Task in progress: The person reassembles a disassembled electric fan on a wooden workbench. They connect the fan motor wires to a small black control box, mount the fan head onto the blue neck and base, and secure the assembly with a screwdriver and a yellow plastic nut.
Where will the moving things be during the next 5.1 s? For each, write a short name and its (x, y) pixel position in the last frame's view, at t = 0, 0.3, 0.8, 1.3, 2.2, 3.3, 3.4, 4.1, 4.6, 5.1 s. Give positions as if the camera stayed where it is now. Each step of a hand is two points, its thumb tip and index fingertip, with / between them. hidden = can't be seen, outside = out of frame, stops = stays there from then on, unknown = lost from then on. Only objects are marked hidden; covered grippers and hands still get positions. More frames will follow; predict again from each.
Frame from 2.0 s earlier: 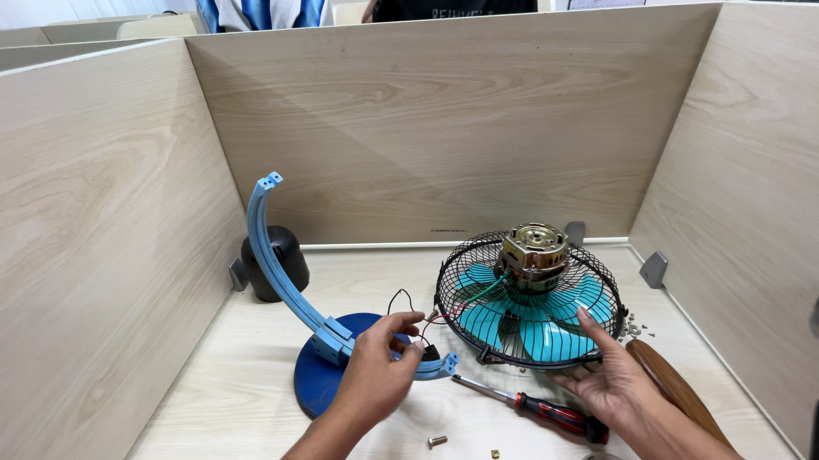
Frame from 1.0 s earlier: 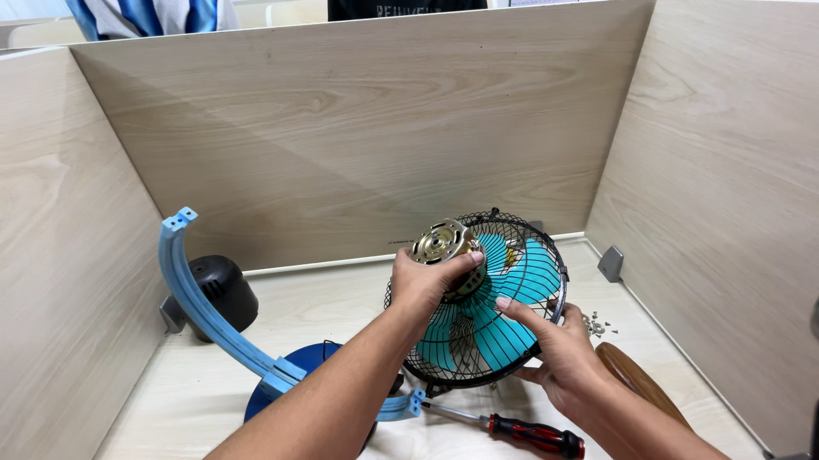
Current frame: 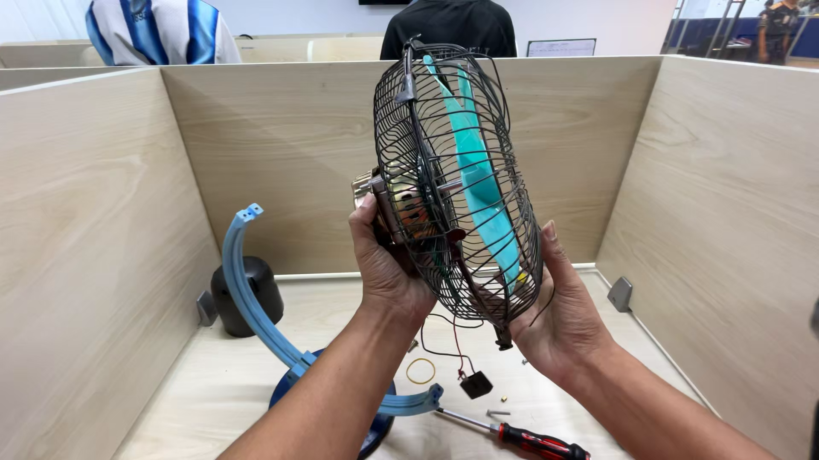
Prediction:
fan head with black wire cage and turquoise blades: (454, 192) (423, 205) (373, 245) (371, 258) (363, 313) (373, 318) (376, 322) (348, 327) stops
blue fan stand with round base and curved arm: (305, 371) (305, 371) (305, 371) (305, 371) (305, 371) (305, 371) (292, 401) (295, 416) (302, 419) (302, 416)
left hand: (366, 193)/(411, 181) (336, 215)/(385, 198) (290, 237)/(360, 234) (300, 254)/(346, 253) (313, 318)/(343, 312) (267, 198)/(279, 230) (274, 197)/(286, 231) (261, 200)/(274, 224) (250, 195)/(267, 219) (251, 196)/(267, 220)
right hand: (553, 228)/(505, 230) (516, 235)/(479, 235) (487, 237)/(469, 224) (490, 238)/(451, 259) (464, 266)/(440, 293) (461, 274)/(431, 301) (460, 276)/(427, 304) (479, 314)/(428, 344) (471, 331)/(423, 341) (465, 332)/(421, 353)

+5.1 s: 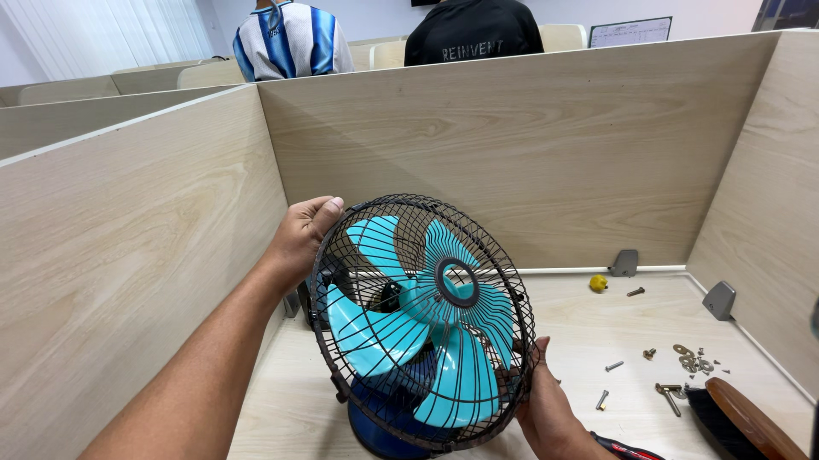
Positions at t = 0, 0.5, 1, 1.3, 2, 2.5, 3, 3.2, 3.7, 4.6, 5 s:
blue fan stand with round base and curved arm: (386, 409) (380, 409) (386, 405) (398, 407) (401, 417) (409, 409) (407, 411) (404, 412) stops
left hand: (340, 200)/(352, 222) (350, 203)/(359, 224) (352, 204)/(357, 231) (348, 206)/(354, 232) (339, 204)/(345, 234) (337, 201)/(344, 230) (347, 204)/(355, 234) (345, 204)/(354, 233) (345, 203)/(349, 234) (347, 204)/(350, 236) (357, 210)/(360, 237)
right hand: (545, 339)/(496, 358) (533, 381)/(514, 381) (607, 353)/(598, 355) (579, 384)/(578, 387) (534, 382)/(505, 381) (537, 382)/(503, 378) (525, 416)/(535, 390) (520, 413)/(530, 390) (522, 430)/(525, 397) (515, 418)/(521, 395) (516, 421)/(537, 400)

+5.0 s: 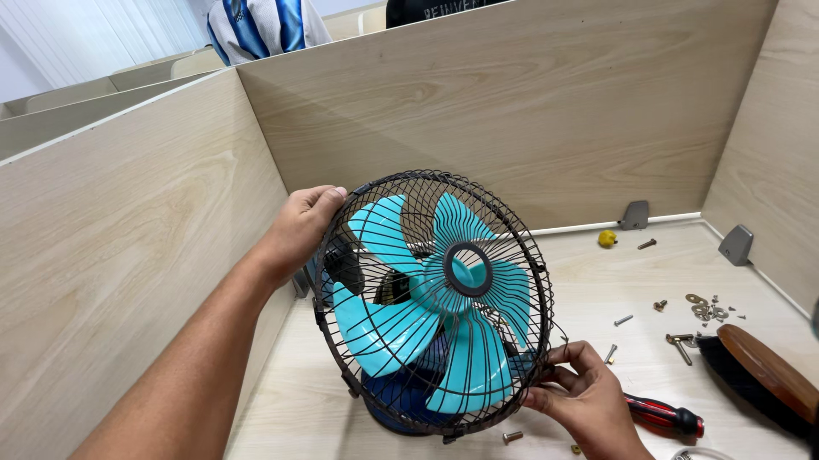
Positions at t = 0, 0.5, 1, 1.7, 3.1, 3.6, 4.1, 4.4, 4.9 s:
fan head with black wire cage and turquoise blades: (434, 303) (429, 304) (423, 306) (421, 305) (426, 311) (429, 310) (430, 266) stops
blue fan stand with round base and curved arm: (402, 391) (403, 394) (397, 396) (398, 398) (393, 399) (393, 399) (396, 351) stops
red and black screwdriver: (644, 410) (644, 410) (649, 383) (668, 356) (599, 340) (621, 375) (622, 380) (599, 371) (590, 391)
left hand: (344, 192)/(350, 218) (347, 182)/(351, 221) (336, 195)/(339, 224) (337, 193)/(340, 222) (339, 197)/(348, 219) (343, 193)/(346, 202) (322, 191)/(330, 216) (324, 190)/(331, 219) (317, 188)/(327, 214)
right hand: (528, 386)/(548, 363) (567, 388)/(588, 376) (639, 405)/(643, 383) (649, 374)/(636, 344) (606, 355)/(599, 346) (623, 397)/(630, 398) (623, 382)/(637, 386) (603, 387)/(611, 380) (562, 300)/(540, 307)

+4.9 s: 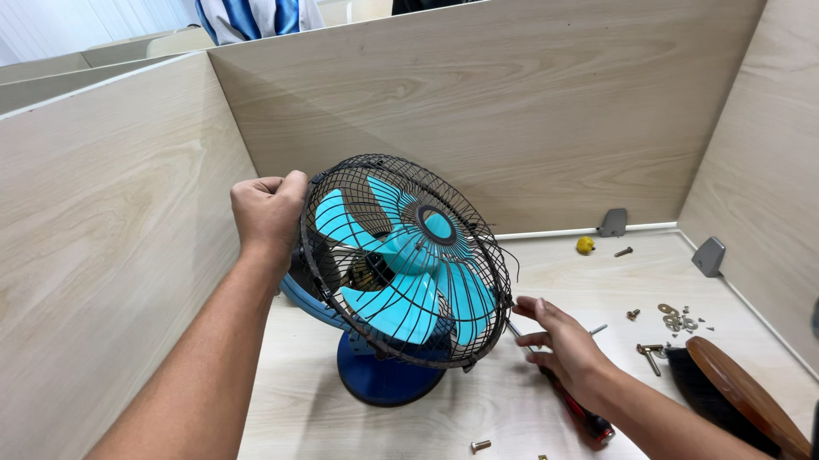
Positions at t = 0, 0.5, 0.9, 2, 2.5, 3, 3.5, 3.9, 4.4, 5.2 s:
fan head with black wire cage and turquoise blades: (406, 261) (397, 267) (400, 272) (412, 273) (411, 269) (408, 273) (411, 274) (415, 273) (415, 282) (420, 285)
blue fan stand with round base and curved arm: (374, 351) (379, 368) (384, 370) (373, 356) (367, 351) stops
small yellow plastic nut: outside outside outside outside outside (657, 418) (618, 349) (370, 188) (308, 172) (307, 179)
left hand: (297, 179)/(307, 206) (288, 179)/(296, 201) (295, 178)/(304, 198) (321, 179)/(327, 203) (323, 178)/(316, 183) (318, 181)/(317, 184) (321, 177)/(324, 185) (310, 175)/(316, 187) (306, 170)/(316, 188) (300, 176)/(319, 181)
right hand: (537, 304)/(516, 309) (510, 293)/(490, 304) (513, 305)/(492, 312) (544, 311)/(536, 318) outside outside (631, 356)/(636, 350) (399, 194)/(393, 184) (319, 184)/(321, 160) (316, 191)/(330, 137)

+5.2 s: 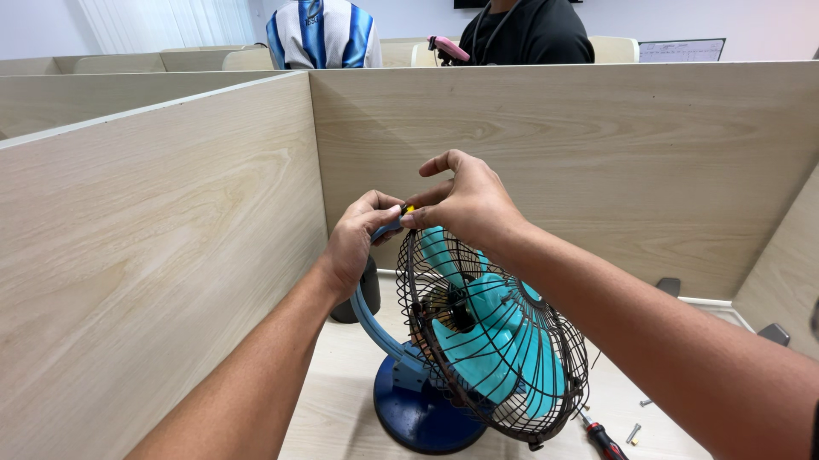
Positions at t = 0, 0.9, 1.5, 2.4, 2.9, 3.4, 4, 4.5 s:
fan head with black wire cage and turquoise blades: (490, 327) (492, 328) (493, 328) (486, 323) (486, 324) (486, 323) (485, 315) (484, 310)
left hand: (392, 203)/(404, 209) (396, 206)/(407, 213) (396, 205)/(408, 211) (411, 212)/(410, 208) stops
right hand: (410, 220)/(426, 171) (408, 221)/(423, 175) (410, 220)/(422, 178) (430, 223)/(405, 215) (427, 231)/(405, 217) (429, 229)/(408, 217) (435, 234)/(425, 210) (531, 273)/(514, 262)

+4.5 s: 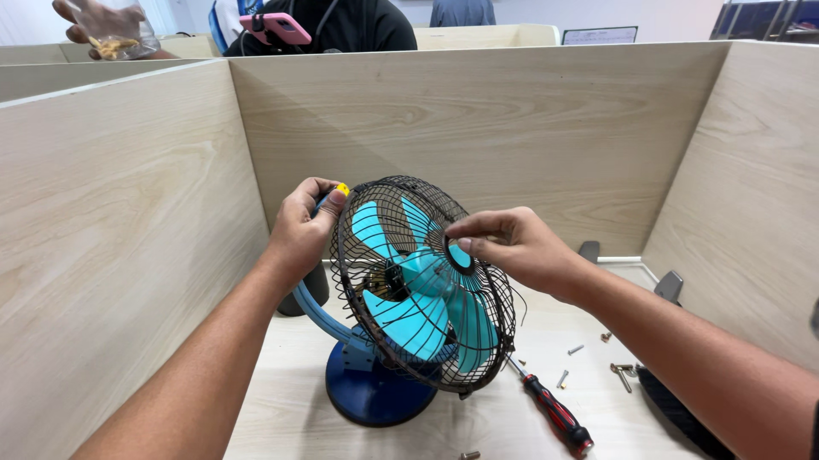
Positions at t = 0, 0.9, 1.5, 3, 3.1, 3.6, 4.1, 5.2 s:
small silver screw: hidden outside outside (511, 293) (465, 244) (347, 188) stops
right hand: (461, 244)/(446, 235) outside outside (521, 302)/(513, 286) (480, 250)/(474, 240) (354, 187)/(354, 181) (347, 188)/(346, 174) (341, 178)/(357, 187)

